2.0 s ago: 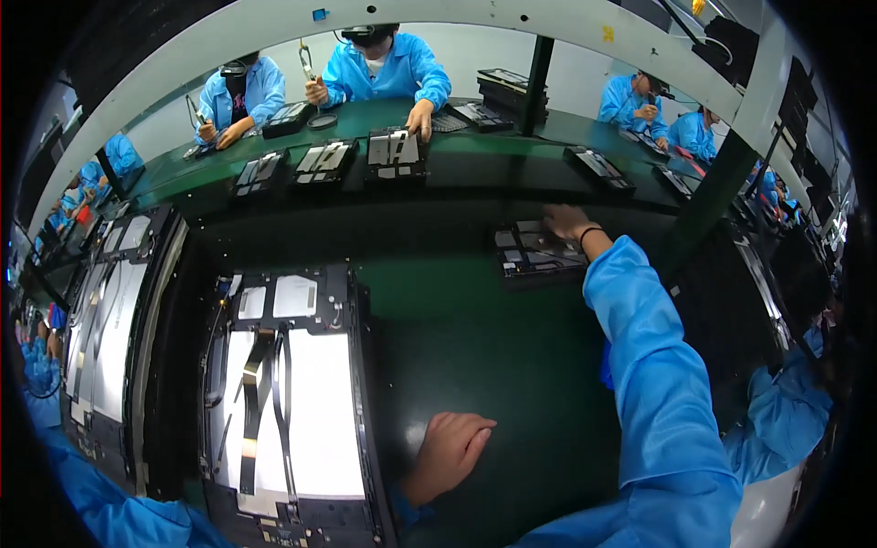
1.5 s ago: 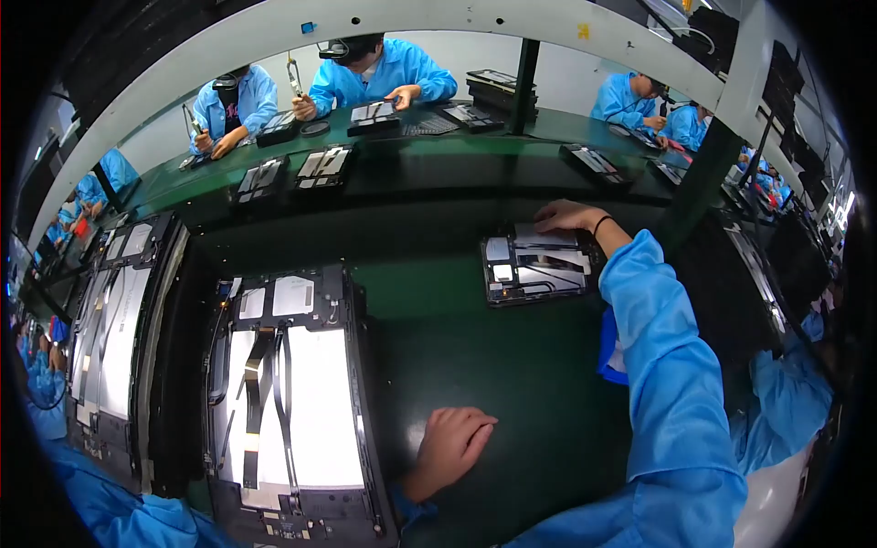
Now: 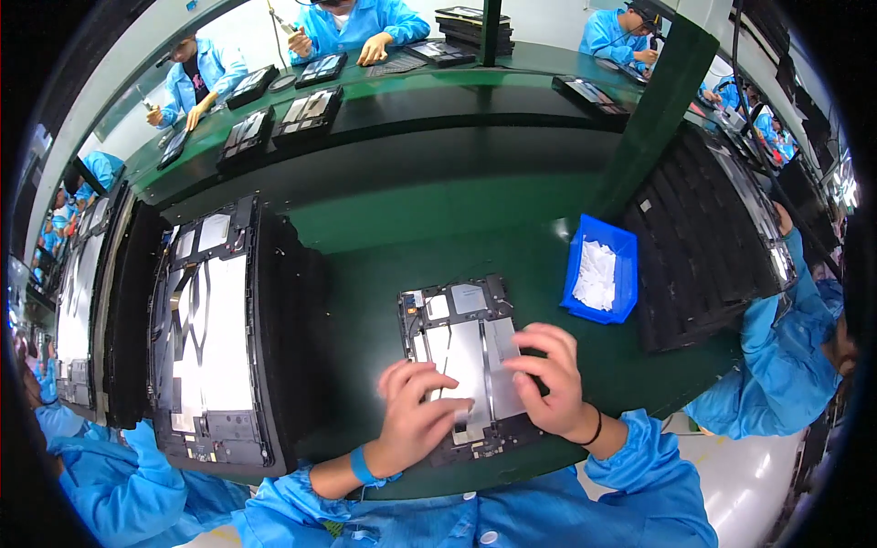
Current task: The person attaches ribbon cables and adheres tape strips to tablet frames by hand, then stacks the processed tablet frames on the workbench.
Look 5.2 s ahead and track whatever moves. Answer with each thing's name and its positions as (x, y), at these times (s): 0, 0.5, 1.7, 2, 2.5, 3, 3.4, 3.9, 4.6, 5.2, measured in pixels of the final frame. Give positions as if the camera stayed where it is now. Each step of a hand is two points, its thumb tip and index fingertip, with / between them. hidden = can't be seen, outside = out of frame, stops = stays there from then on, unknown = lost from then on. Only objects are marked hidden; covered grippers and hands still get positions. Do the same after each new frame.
left hand: (464, 416)/(466, 404) (455, 441)/(469, 437) (463, 380)/(460, 371) (458, 370)/(453, 346) (481, 418)/(483, 401) (482, 456)/(498, 455) (486, 381)/(479, 375) (485, 383)/(479, 378) stops
right hand: (517, 377)/(507, 364) (472, 433)/(471, 423) (492, 460)/(474, 439) (486, 418)/(482, 388) (498, 417)/(503, 410) (512, 395)/(517, 394) (574, 341)/(572, 331) (505, 435)/(505, 428) unknown

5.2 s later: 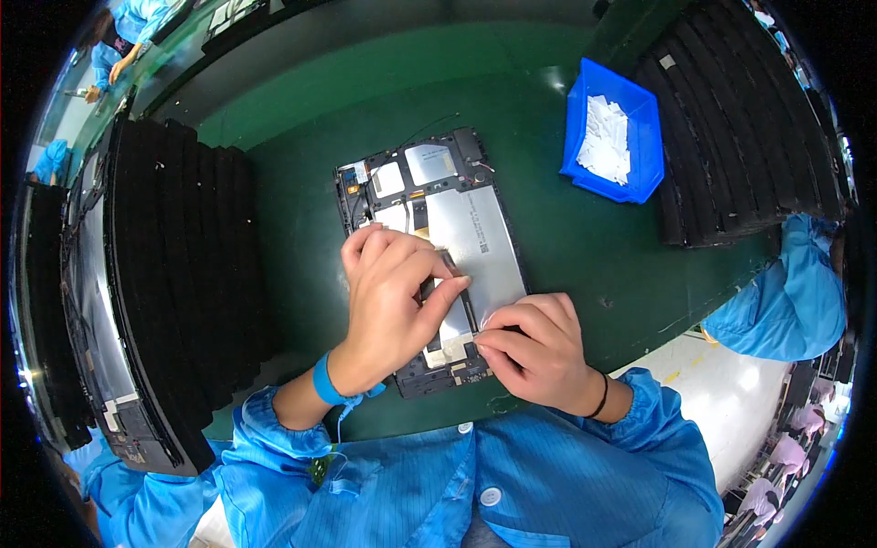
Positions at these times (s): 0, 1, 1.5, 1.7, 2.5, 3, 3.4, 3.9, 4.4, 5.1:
black tablet frame with silver panel: (430, 260) (430, 260) (430, 260) (430, 260) (195, 213) (150, 252) (128, 277) (114, 264) (100, 279) (91, 278)
left hand: (457, 285)/(445, 280) (459, 280)/(449, 276) (459, 302)/(435, 217) (432, 268)/(352, 191) (362, 232)/(381, 210) (420, 286)/(424, 263) (224, 428)/(155, 392) (194, 398)/(154, 394) (184, 395)/(142, 394) (165, 375)/(145, 375)

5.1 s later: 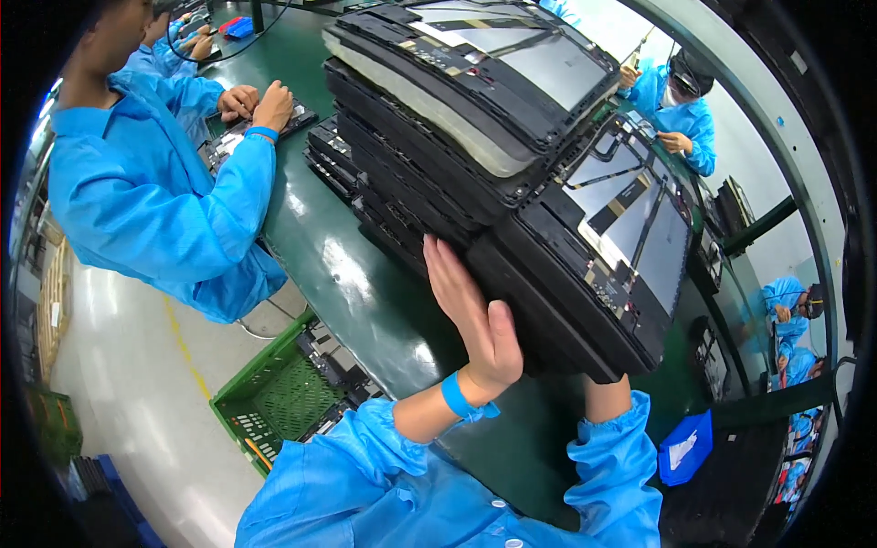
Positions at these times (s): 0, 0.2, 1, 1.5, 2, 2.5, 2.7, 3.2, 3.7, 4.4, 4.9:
black tablet frame with silver panel: (614, 226) (629, 213) stops
black tablet frame with silver panel: (707, 359) (707, 359) (699, 347) (684, 354) (691, 316) (601, 415) (618, 416) stops
left hand: (502, 300)/(438, 243) (486, 299)/(428, 241) (585, 414)/(596, 414) (586, 411)/(595, 410) (595, 370)/(601, 338) (558, 437)/(570, 391) (582, 423)/(595, 405) (550, 460)/(559, 471) (587, 424)/(591, 416) (587, 415)/(607, 390) (578, 477)/(597, 470)
right hand: (594, 285)/(565, 276) (592, 263)/(563, 252) (708, 329)/(711, 327) (692, 341)/(695, 342) (711, 313)/(707, 302) (628, 425)/(641, 409) (633, 436)/(642, 424) (578, 456)/(584, 455) (669, 453)/(677, 448) (583, 468)/(596, 438) (575, 475)/(582, 462)

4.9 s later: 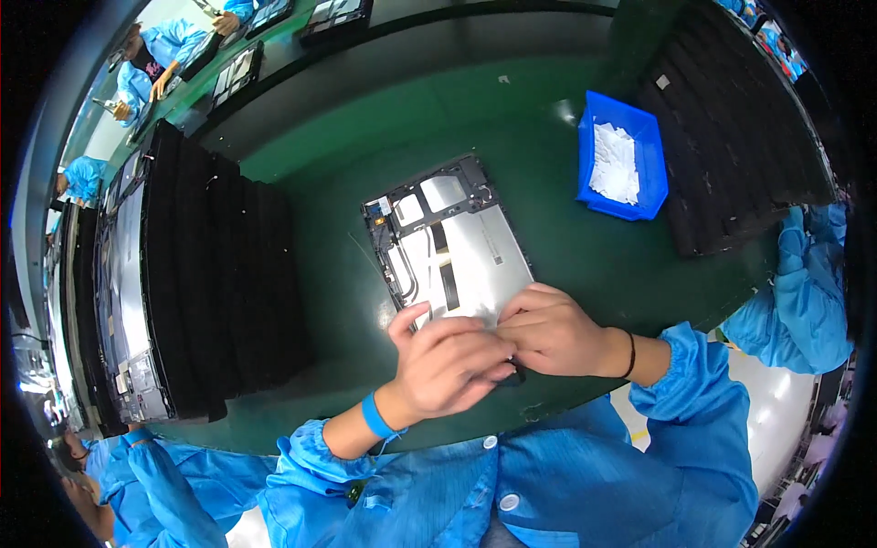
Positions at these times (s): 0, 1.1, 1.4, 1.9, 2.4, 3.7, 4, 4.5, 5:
black tablet frame with silver panel: (451, 267) (451, 267) (451, 267) (451, 267) (451, 267) (461, 263) (338, 227) (125, 286) (116, 285)
left hand: (498, 365)/(502, 347) (492, 337)/(496, 332) (482, 298)/(476, 297) (484, 300)/(472, 300) (482, 301)/(474, 299) (411, 312)/(399, 274) (383, 284)/(385, 242) (433, 279)/(423, 245) (453, 289)/(454, 259)
right hand: (509, 351)/(490, 342) (609, 197)/(607, 186) (549, 310)/(546, 305) (521, 351)/(513, 343) (519, 352)/(512, 345) (520, 270)/(526, 212) (490, 191)/(456, 138) (142, 215)/(164, 151) (261, 175)/(262, 180)

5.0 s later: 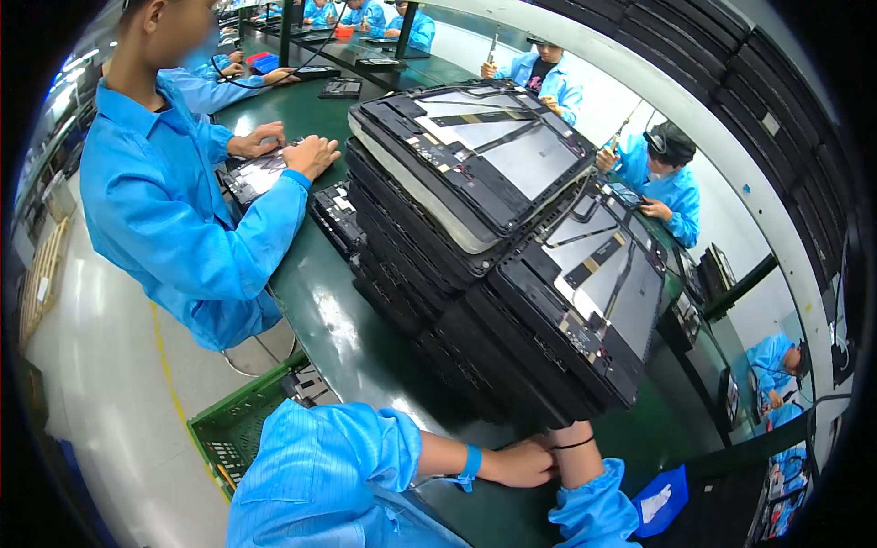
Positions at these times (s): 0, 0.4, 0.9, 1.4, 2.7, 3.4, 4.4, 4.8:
left hand: (559, 476)/(573, 465) (545, 485)/(553, 476) (535, 530)/(538, 513) (509, 538)/(509, 513) (497, 525)/(507, 505) (498, 525)/(504, 505) (517, 524)/(512, 500) (517, 529)/(513, 506)
right hand: (604, 332)/(582, 319) (566, 387)/(555, 372) (521, 508)/(540, 470) (508, 505)/(525, 469) (508, 497)/(526, 467) stops

